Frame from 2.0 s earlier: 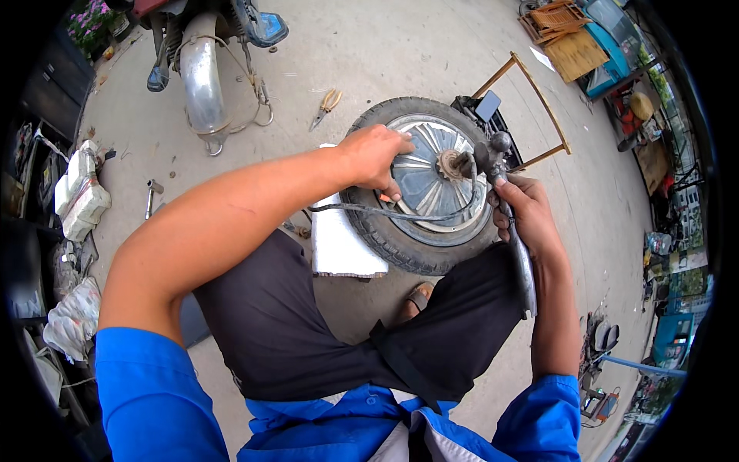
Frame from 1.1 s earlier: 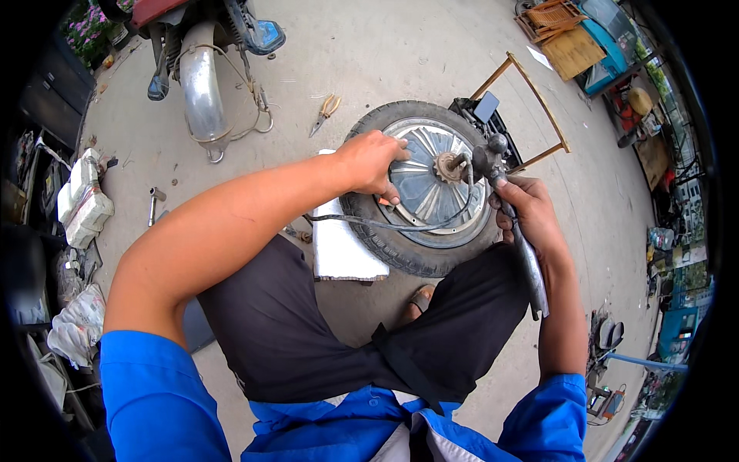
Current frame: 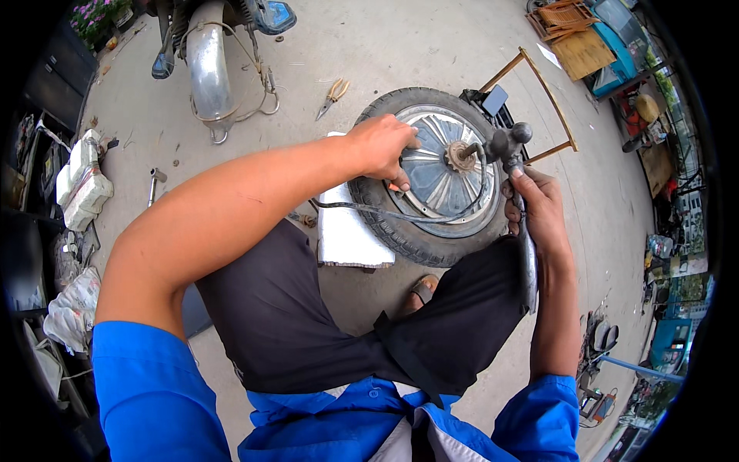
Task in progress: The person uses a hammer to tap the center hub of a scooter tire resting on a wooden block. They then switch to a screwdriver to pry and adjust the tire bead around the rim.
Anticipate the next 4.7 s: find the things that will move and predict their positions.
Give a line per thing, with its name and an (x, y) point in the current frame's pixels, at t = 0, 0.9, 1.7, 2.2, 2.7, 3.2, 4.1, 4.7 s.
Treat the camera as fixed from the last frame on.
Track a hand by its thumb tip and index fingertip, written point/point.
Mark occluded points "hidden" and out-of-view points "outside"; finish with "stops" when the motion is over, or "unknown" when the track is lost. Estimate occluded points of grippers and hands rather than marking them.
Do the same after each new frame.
ball-peen hammer: (521, 203) (521, 202) (526, 200) (516, 209) (526, 202) (520, 211) (510, 211) (532, 187)
right hand: (515, 167)/(509, 188) (516, 164)/(511, 184) (517, 162)/(511, 181) (509, 170)/(505, 190) (524, 162)/(516, 186) (515, 171)/(511, 193) (506, 172)/(501, 195) (528, 145)/(519, 166)

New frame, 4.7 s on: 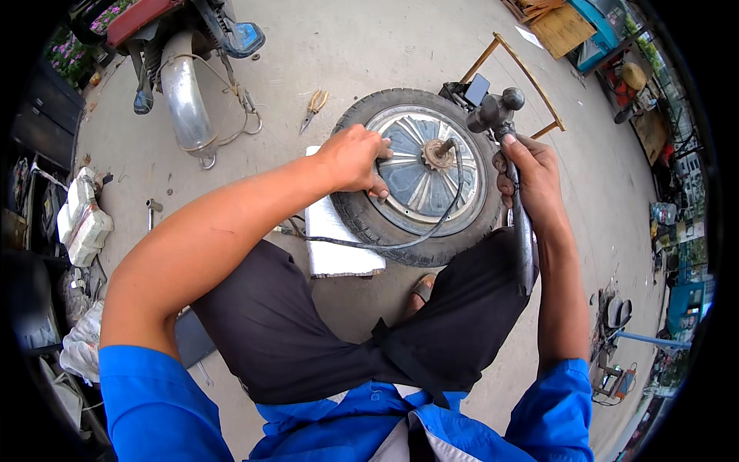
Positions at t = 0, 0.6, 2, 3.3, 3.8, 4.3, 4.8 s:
ball-peen hammer: (515, 179) (501, 186) (509, 204) (581, 273) (481, 388) (452, 397) (463, 391)
scooter wheel with hub motor: (416, 177) (416, 178) (417, 178) (420, 179) (415, 179) (394, 177) (387, 181)
left hand: (379, 198)/(384, 155) (379, 195)/(383, 153) (377, 197)/(382, 154) (374, 182)/(377, 148) (349, 136)/(350, 110) (341, 120)/(330, 105) (342, 128)/(323, 106)
right hand: (506, 136)/(500, 159) (487, 144)/(485, 167) (490, 169)/(485, 195) (570, 242)/(563, 252) (478, 376)/(480, 379) (447, 392)/(455, 391) (491, 344)/(492, 346)

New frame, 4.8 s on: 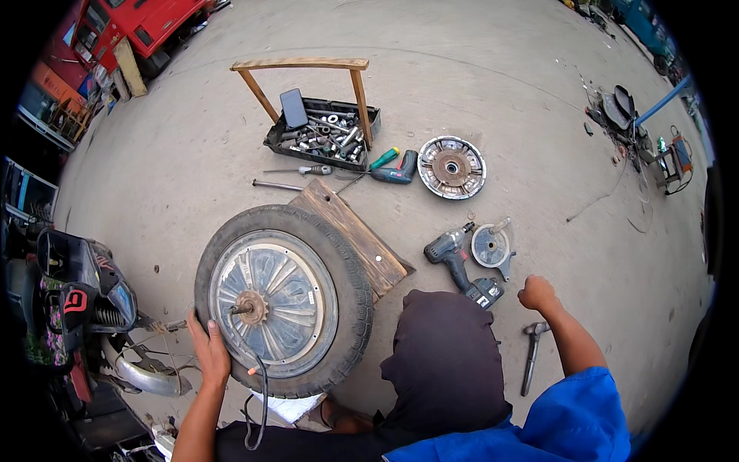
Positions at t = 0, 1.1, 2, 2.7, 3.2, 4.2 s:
scooter wheel with hub motor: (283, 300) (290, 317) stops
left hand: (209, 320)/(192, 308) (213, 340)/(192, 327) (219, 341)/(195, 327) (220, 343)/(194, 330) stops
right hand: (524, 293)/(529, 291) (363, 193)/(367, 197) (315, 180)/(316, 181) (309, 184)/(312, 184) (288, 199)/(286, 204) (284, 222)/(285, 223)

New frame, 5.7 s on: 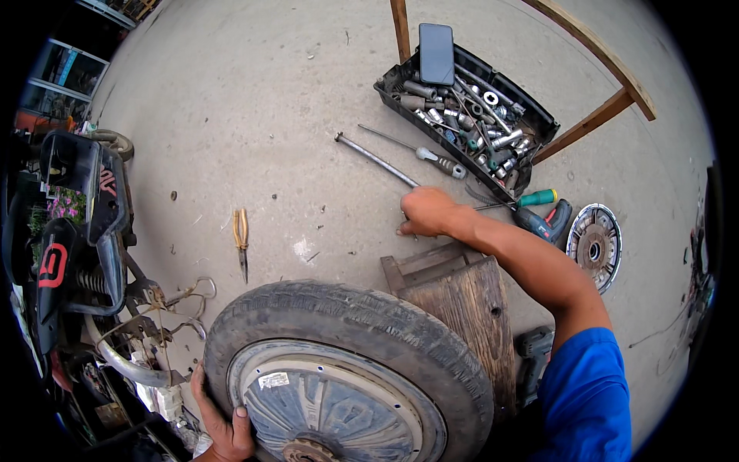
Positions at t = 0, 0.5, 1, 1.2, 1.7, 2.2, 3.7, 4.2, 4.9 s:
right hand: (406, 229)/(414, 216) (411, 222)/(421, 225) (418, 241)/(418, 232) (416, 228)/(418, 221) (436, 221)/(435, 215) (431, 207)/(431, 216) (435, 236)/(446, 222) (439, 228)/(443, 220) (447, 123)/(453, 146)

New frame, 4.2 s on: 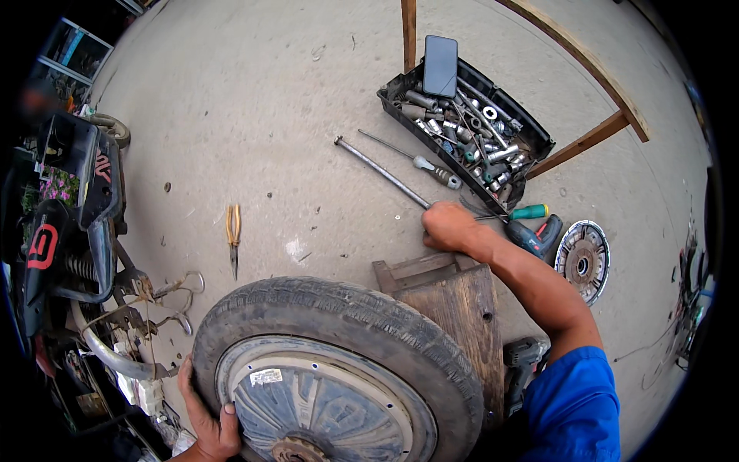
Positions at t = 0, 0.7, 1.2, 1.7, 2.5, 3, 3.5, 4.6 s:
dark green-handled screwdriver: (479, 152) (475, 144) (472, 139) (493, 124) hidden hidden outside outside
handful of small screws: hidden (460, 159) hidden hidden hidden hidden (463, 418) outside
left hand: (227, 404)/(190, 364) (225, 403)/(189, 365) (230, 405)/(190, 360) (234, 390)/(193, 348) outside unknown
right hand: (432, 236)/(436, 228) (447, 133)/(451, 156) (474, 152)/(488, 155) (497, 143)/(504, 149) unknown

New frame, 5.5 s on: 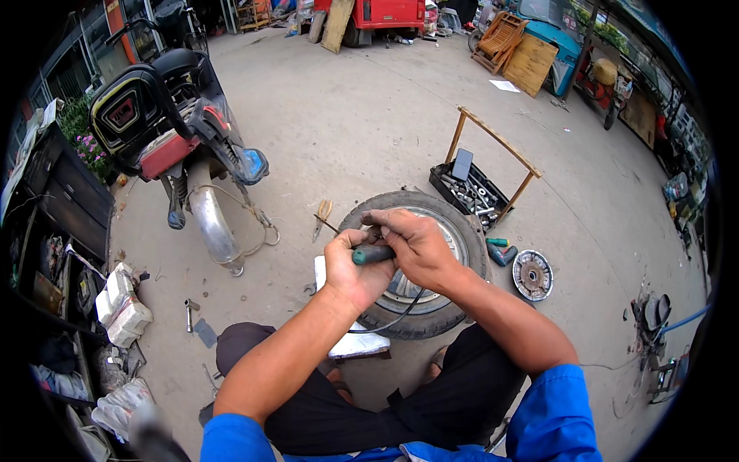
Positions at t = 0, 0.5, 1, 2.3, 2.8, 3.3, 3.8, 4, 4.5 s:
dark green-handled screwdriver: (360, 248) (339, 225) (319, 225) (322, 227) (323, 227) stops
handful of small screws: (373, 236) (367, 217) (344, 220) (348, 224) stops
left hand: (362, 233)/(378, 223) (342, 207)/(374, 197) (322, 210)/(349, 204) (326, 212)/(353, 208) stops
right hand: (385, 229)/(370, 217) (458, 190)/(460, 199) (456, 237)/(452, 234) (454, 237)/(456, 236) (452, 237)/(458, 235) (456, 231)/(462, 230) (452, 236)/(458, 236) stops

